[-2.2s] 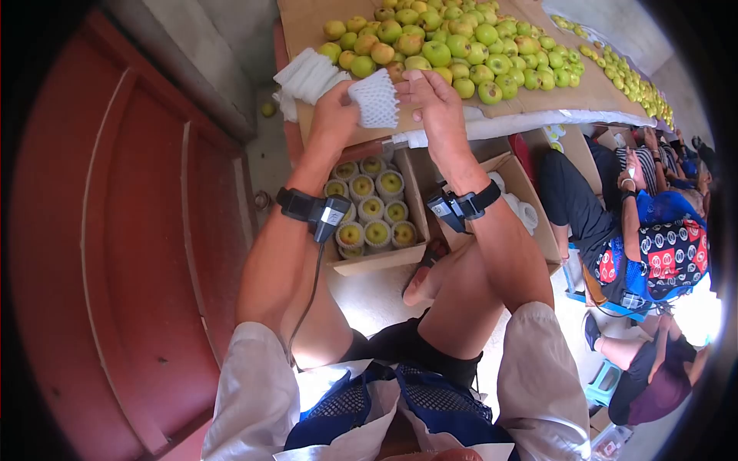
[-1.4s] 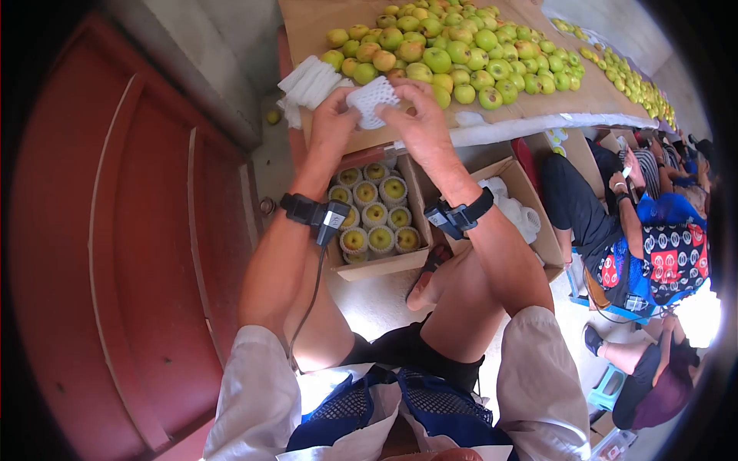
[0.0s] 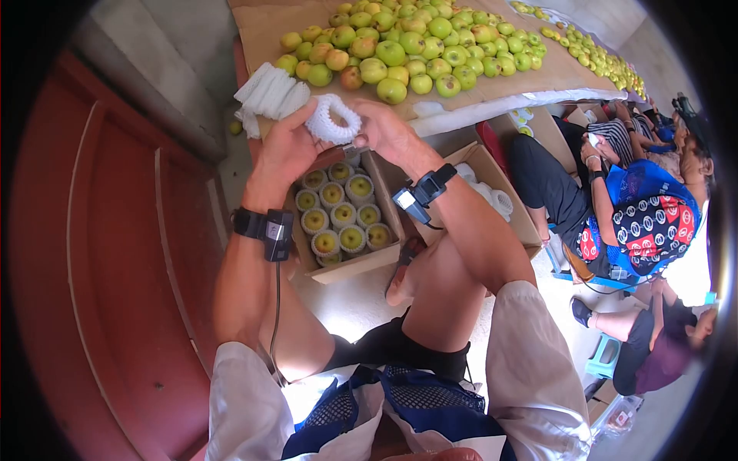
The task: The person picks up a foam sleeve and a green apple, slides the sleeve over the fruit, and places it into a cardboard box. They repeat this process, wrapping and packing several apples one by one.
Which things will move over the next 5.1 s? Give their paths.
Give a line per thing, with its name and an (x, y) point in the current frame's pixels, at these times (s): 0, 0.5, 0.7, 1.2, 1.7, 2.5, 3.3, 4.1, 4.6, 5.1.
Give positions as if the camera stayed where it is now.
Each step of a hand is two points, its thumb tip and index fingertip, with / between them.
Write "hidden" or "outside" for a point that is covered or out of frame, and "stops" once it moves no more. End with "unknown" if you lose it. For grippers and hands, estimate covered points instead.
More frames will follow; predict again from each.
white foam net sleeve: (333, 120) (305, 111) (299, 111) (295, 109) (294, 106) (273, 101) (280, 105) (314, 110) (328, 116) (342, 119)
green apple: (392, 90) (392, 90) (382, 89) (374, 95) (366, 98) (340, 111) (341, 123) (321, 132) (321, 124) (337, 122)
left hand: (313, 102)/(326, 95) (280, 99)/(287, 87) (277, 100)/(282, 87) (270, 98)/(276, 84) (270, 95)/(275, 82) (248, 95)/(259, 85) (255, 98)/(264, 87) (290, 104)/(302, 88) (309, 107)/(319, 92) (322, 104)/(330, 107)
right hand: (353, 108)/(342, 111) (391, 97)/(410, 82) (381, 103)/(398, 78) (375, 110)/(385, 88) (371, 110)/(378, 83) (346, 121)/(351, 99) (353, 138)/(350, 102) (336, 86)/(319, 90) (346, 93)/(338, 95) (354, 103)/(352, 106)

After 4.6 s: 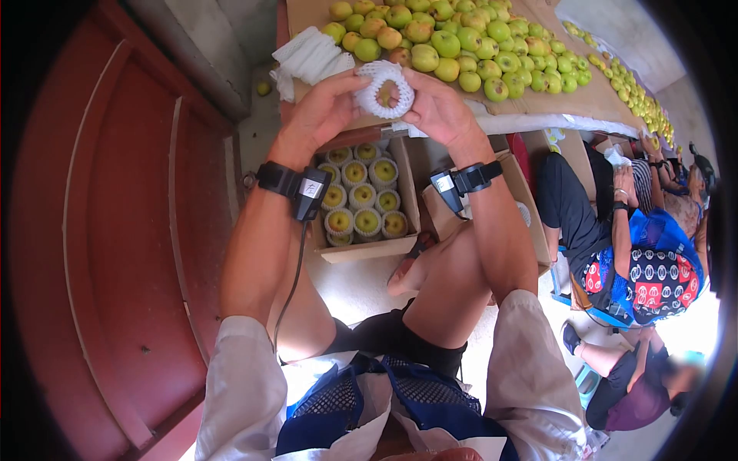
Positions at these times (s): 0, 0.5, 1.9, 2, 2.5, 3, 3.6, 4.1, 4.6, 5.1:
white foam net sleeve: (384, 91) (392, 98) (392, 95) (393, 94) (391, 89) (389, 88) (386, 84) (387, 85) (375, 96) (366, 128)
green apple: (387, 97) (393, 100) (393, 93) (394, 93) (391, 87) (388, 85) (387, 79) (388, 80) (379, 93) (377, 124)
left hand: (367, 77)/(379, 64) (375, 78)/(381, 83) (369, 75)/(371, 81) (369, 77)/(369, 82) (361, 77)/(367, 81) (357, 71)/(364, 78) (351, 62)/(362, 74) (359, 63)/(384, 70) (353, 65)/(381, 77) (357, 87)/(374, 93)
right hand: (408, 72)/(398, 72) (409, 84)/(406, 87) (410, 73)/(409, 78) (410, 72)/(410, 78) (409, 64)/(407, 68) (409, 61)/(403, 68) (413, 62)/(395, 60) (412, 64)/(395, 60) (389, 86)/(395, 69) (354, 149)/(367, 95)

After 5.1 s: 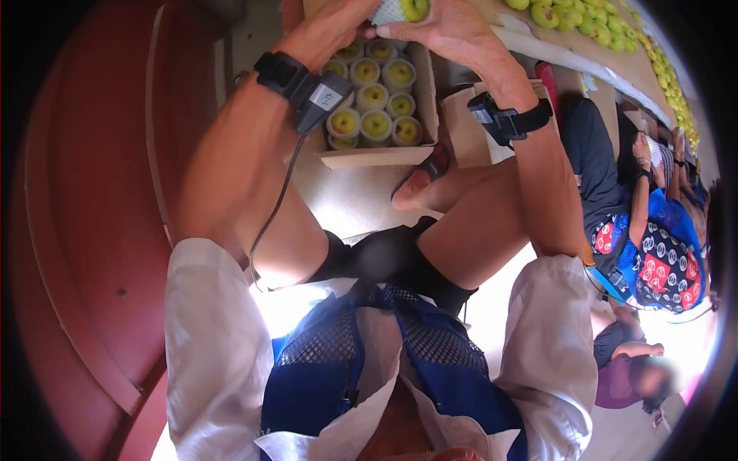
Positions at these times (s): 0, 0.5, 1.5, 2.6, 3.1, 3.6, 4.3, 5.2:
white foam net sleeve: (398, 10) (388, 88) (394, 94) (381, 93) (388, 91) (395, 92) (380, 102) (361, 135)
green apple: (413, 8) (395, 81) (397, 90) (386, 88) (391, 86) (399, 87) (386, 97) (364, 130)
left hand: outside outside/(337, 6) (349, 138)/(353, 108) (358, 125)/(357, 103) (360, 131)/(366, 106) (371, 126)/(392, 115) (347, 127)/(359, 103) (338, 127)/(342, 115)
right hand: (382, 29)/outside (395, 107)/(383, 70) (395, 103)/(397, 73) (384, 105)/(385, 75) (389, 102)/(392, 72) (397, 103)/(399, 86) (382, 113)/(378, 87) (365, 146)/(357, 117)

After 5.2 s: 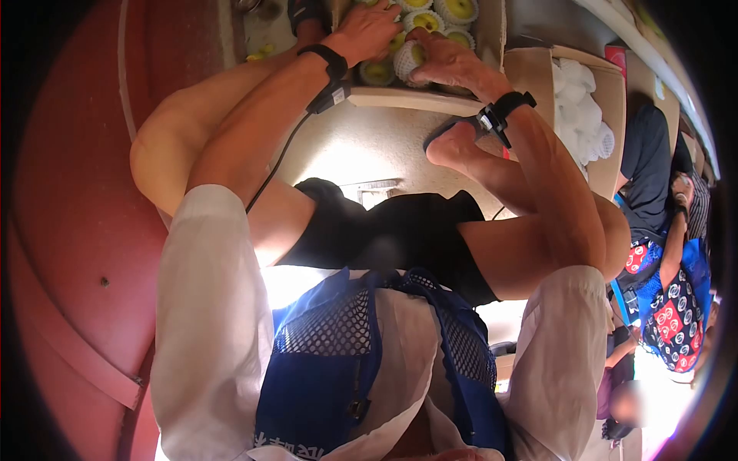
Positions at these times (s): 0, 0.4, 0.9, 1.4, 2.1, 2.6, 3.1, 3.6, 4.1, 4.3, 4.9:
white foam net sleeve: (411, 61) (389, 74) (388, 76) (381, 79) (375, 73) (374, 73) (387, 70) stops
green apple: (416, 55) (396, 69) (395, 72) (389, 76) hidden hidden (387, 69) stops
left hand: (380, 45)/(388, 32) (382, 46)/(388, 35) (378, 44)/(383, 34) (382, 38)/(389, 29) (385, 34)/(397, 24) (388, 38)/(400, 23) (383, 40)/(410, 29) (379, 32)/(408, 22) (345, 0)/(314, 8) (229, 10)/(215, 46) (183, 109)/(185, 92)
right hand: (417, 76)/(410, 37) (399, 86)/(390, 51) (394, 90)/(387, 56) (402, 89)/(376, 65) (377, 74)/(362, 68) (391, 74)/(368, 71) (473, 95)/(443, 79) (562, 78)/(551, 44) (605, 65)/(595, 34) (642, 63)/(633, 28) (655, 169)/(655, 109)

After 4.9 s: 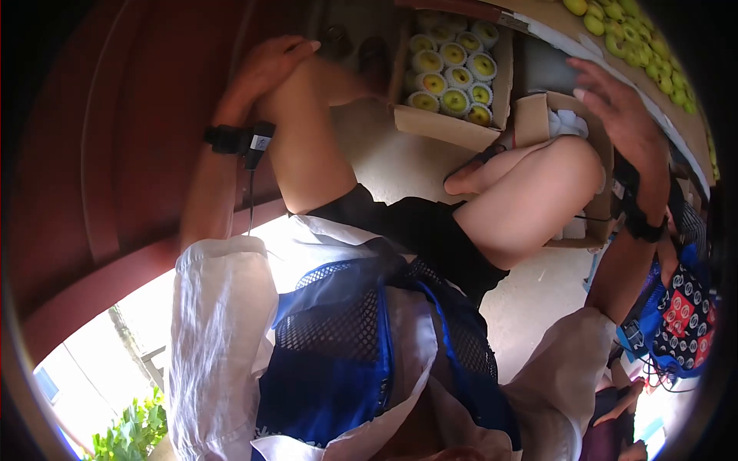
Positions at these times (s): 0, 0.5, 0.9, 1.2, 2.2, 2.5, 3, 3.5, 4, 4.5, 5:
left hand: (314, 46)/(308, 47) (311, 46)/(308, 44) (342, 47)/(341, 36) (398, 66)/(390, 55) (446, 61)/(435, 52) (454, 36)/(447, 26) (452, 26)/(444, 17) outside outside outside (581, 4)/(578, 1)
right hand: (582, 91)/(572, 62) (526, 100)/(527, 79) (524, 97)/(523, 81) (525, 99)/(523, 84) (533, 105)/(532, 90) (544, 102)/(548, 91) (553, 102)/(556, 87) (623, 200)/(618, 190) (607, 198)/(603, 192) (563, 157)/(568, 153) (636, 151)/(634, 147)

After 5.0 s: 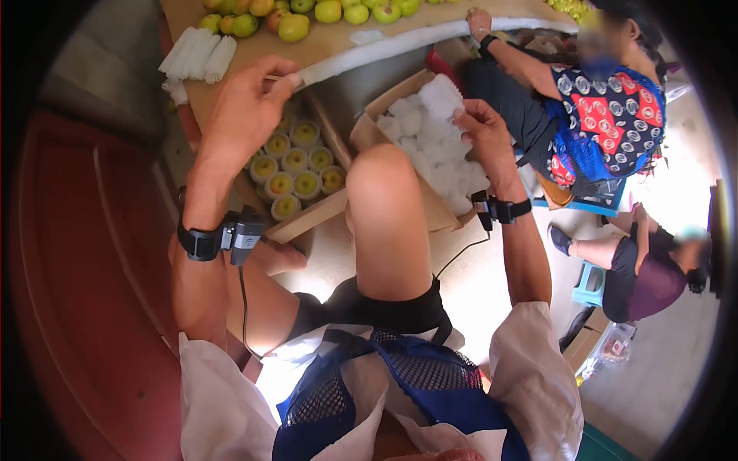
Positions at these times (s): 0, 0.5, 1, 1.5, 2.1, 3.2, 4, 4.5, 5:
white foam net sleeve: (441, 98) (267, 9) (231, 56) (254, 67) (252, 65) (184, 73) (177, 78) (177, 75) (181, 74)
yellow-green apple: (293, 28) (293, 28) (293, 28) (293, 28) (293, 28) (293, 28) (284, 34) (274, 26) (275, 41)
left hand: (294, 79)/(294, 70) (201, 14)/(249, 3) (197, 63)/(210, 50) (217, 68)/(235, 64) (228, 67)/(245, 60) (162, 78)/(172, 69) (154, 86)/(166, 75) stops
right hand: (456, 115)/(454, 110) outside (260, 43)/(247, 48) (276, 36)/(252, 39) (277, 28)/(262, 32) (319, 18)/(330, 6) (270, 51)/(270, 18) (263, 25)/(253, 22) (260, 49)/(263, 32)

